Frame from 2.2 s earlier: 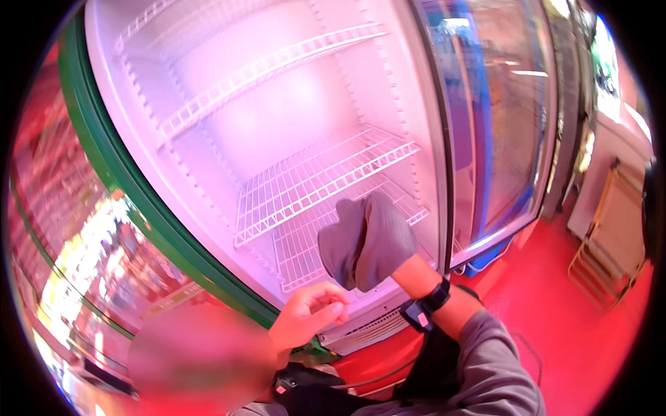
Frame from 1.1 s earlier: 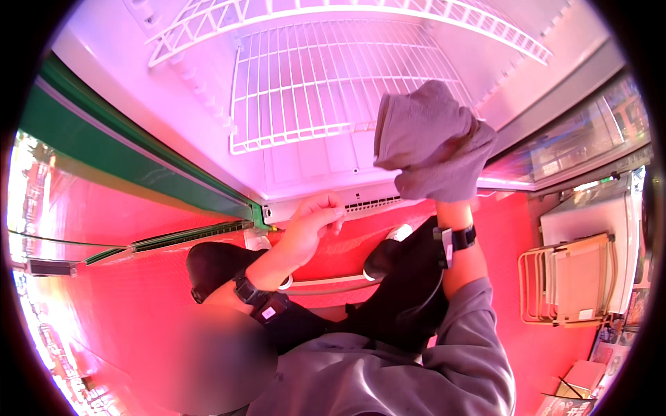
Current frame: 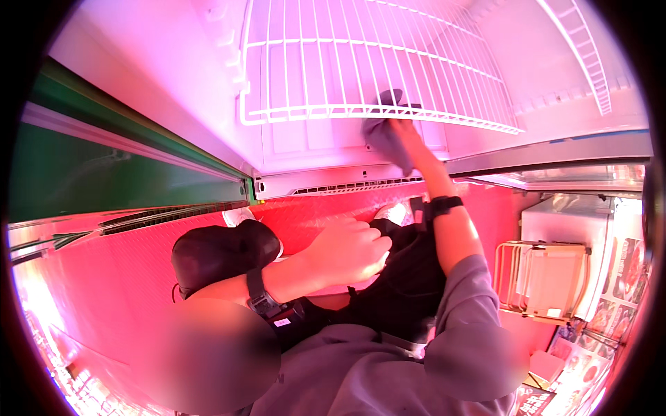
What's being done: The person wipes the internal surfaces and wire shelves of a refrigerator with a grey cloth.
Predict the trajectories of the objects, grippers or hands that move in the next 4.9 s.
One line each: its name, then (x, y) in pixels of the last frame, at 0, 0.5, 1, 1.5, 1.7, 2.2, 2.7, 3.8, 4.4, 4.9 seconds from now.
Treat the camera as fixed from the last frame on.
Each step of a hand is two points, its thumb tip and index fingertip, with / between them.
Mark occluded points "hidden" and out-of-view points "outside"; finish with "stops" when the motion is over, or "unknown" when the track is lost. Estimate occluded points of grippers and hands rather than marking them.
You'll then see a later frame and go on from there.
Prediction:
grey cloth: (388, 131) (372, 132) (367, 132) (356, 136) (345, 138) (349, 147) (344, 165) (329, 140) (341, 147) (345, 149)
left hand: (380, 252)/(369, 252) (377, 250)/(366, 250) (368, 231)/(359, 230) (346, 181)/(335, 167) (337, 151)/(326, 151) (371, 166)/(367, 171) (329, 141)/(341, 136) (300, 118)/(304, 115) (282, 111)/(277, 105) (294, 161)/(290, 144)
right hand: (388, 144)/(388, 119) (378, 123)/(399, 110) (364, 131)/(375, 125) (364, 131)/(370, 128) (367, 126)/(355, 121) (379, 115)/(355, 106) (373, 121)/(366, 134) (391, 105)/(387, 89) (392, 122)/(397, 109) (407, 122)/(401, 116)

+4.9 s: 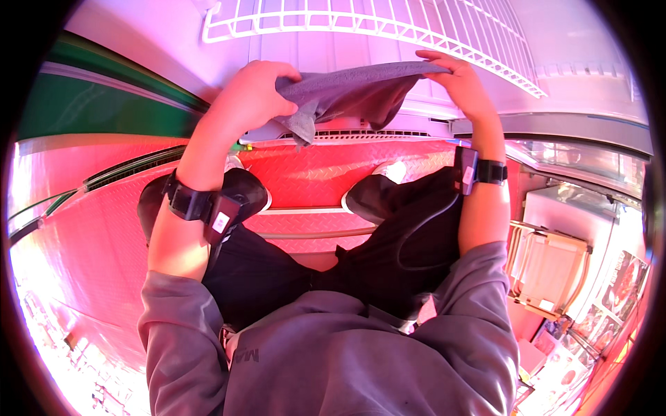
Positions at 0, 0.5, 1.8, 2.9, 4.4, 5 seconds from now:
grey cloth: (354, 92) (360, 72) (342, 101) (365, 90) (326, 87) (322, 58)
left hand: (294, 99)/(291, 83) (305, 50)/(294, 76) (329, 109)/(330, 99) (347, 94)/(355, 83) (362, 190)/(361, 189) (343, 187)/(352, 178)
right hand: (426, 72)/(421, 66) (442, 46)/(444, 46) (357, 80)/(349, 87) (393, 53)/(380, 52) (320, 122)/(313, 93) (286, 75)/(296, 48)

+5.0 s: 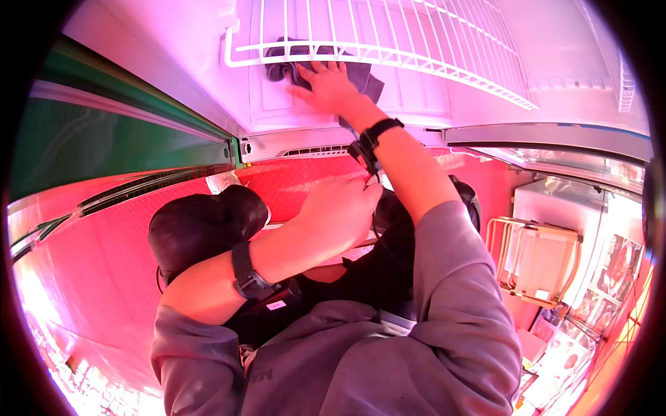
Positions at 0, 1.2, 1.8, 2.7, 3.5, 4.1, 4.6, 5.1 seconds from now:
grey cloth: (325, 75) (325, 107) (303, 84) (297, 74) (298, 88) (302, 91) (356, 63) (440, 89)
left hand: (357, 206)/(365, 197) (334, 237)/(336, 232) (335, 257)/(335, 242) (335, 260)/(326, 237) (327, 246)/(331, 238) (333, 238)/(333, 231) (332, 233)/(334, 228) (339, 233)/(334, 230)
right hand: (289, 92)/(298, 64) (299, 147)/(305, 109) (258, 127)/(269, 87) (253, 82)/(261, 64) (257, 101)/(264, 82) (266, 126)/(268, 95) (331, 74)/(341, 52) (420, 85)/(436, 75)

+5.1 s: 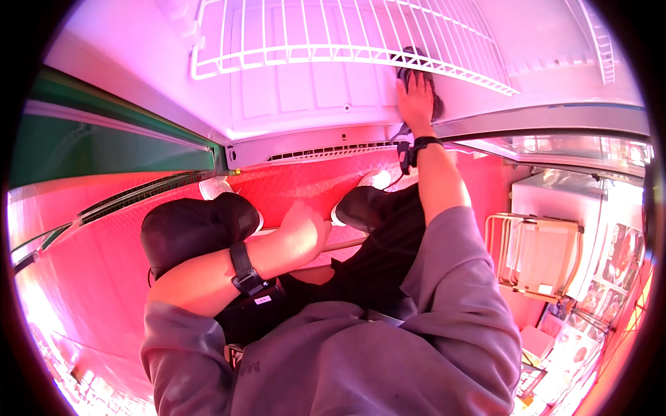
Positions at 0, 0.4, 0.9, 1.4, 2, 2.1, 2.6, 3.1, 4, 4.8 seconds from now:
grey cloth: (418, 85) (381, 93) (348, 83) (353, 83) (320, 93) (332, 82) (412, 80) (345, 73) (273, 38) (274, 87)
left hand: (320, 235)/(317, 232) (317, 238)/(312, 235) (319, 233)/(316, 230) (322, 231)/(317, 229) (311, 235)/(312, 229) (310, 235)/(311, 229) (310, 233)/(311, 228) (317, 237)/(316, 233) (320, 237)/(316, 235) (288, 110)/(283, 86)
right hand: (397, 83)/(414, 72) (350, 81)/(379, 73) (326, 106)/(341, 78) (356, 101)/(343, 76) (331, 112)/(310, 93) (344, 102)/(329, 79) (409, 88)/(419, 74) (342, 92)/(335, 70) (266, 42)/(265, 26) (312, 110)/(309, 88)

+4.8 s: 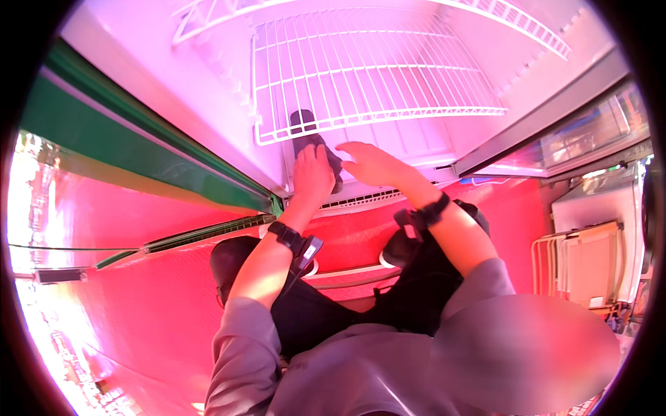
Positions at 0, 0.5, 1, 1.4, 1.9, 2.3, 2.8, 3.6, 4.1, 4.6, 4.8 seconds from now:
grey cloth: (313, 149) (306, 154) (297, 169) (308, 166) (312, 166) (314, 164) (305, 170) (294, 143) (290, 122) (294, 109) (285, 109)
left hand: (326, 166)/(320, 148) (319, 151)/(296, 127) (290, 150)/(283, 151) (280, 150)/(293, 142) (318, 172)/(313, 165) (335, 164)/(320, 143) (326, 171)/(304, 151) (309, 135)/(296, 117) (305, 114)/(292, 99) (310, 98)/(297, 86) (300, 95)/(286, 84)
right hand: (341, 164)/(338, 148) (371, 197)/(368, 188) (373, 195)/(370, 185) (372, 195)/(369, 186) (369, 200)/(365, 196) (367, 205)/(367, 200) (375, 239)/(369, 225) (379, 267)/(375, 237) (391, 258)/(377, 239) stops

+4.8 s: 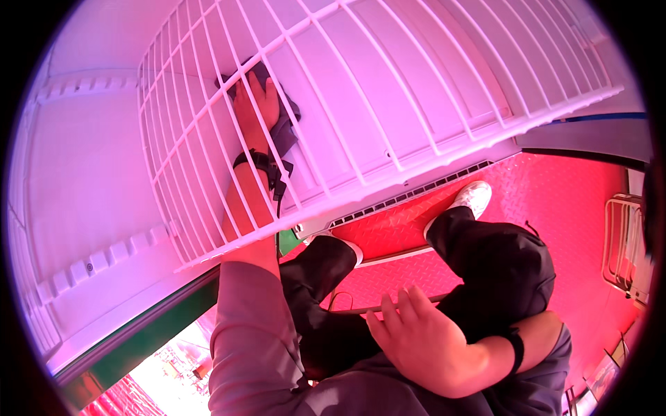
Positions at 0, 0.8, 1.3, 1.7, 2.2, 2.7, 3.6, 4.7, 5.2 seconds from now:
grey cloth: (260, 105) (270, 105) (276, 134) (292, 158) (295, 159) (297, 160) (296, 159) (277, 133) (268, 107)
left hand: (269, 80)/(249, 72) (282, 80)/(260, 71) (290, 116)/(266, 103) (306, 144)/(280, 128) unknown
right hand: (396, 339)/(379, 310) (395, 311)/(386, 281) (400, 281)/(396, 265) (394, 260)/(396, 247) (392, 260)/(391, 244) (398, 299)/(390, 278) (322, 358)/(315, 350) (384, 334)/(380, 321) (392, 336)/(379, 312)

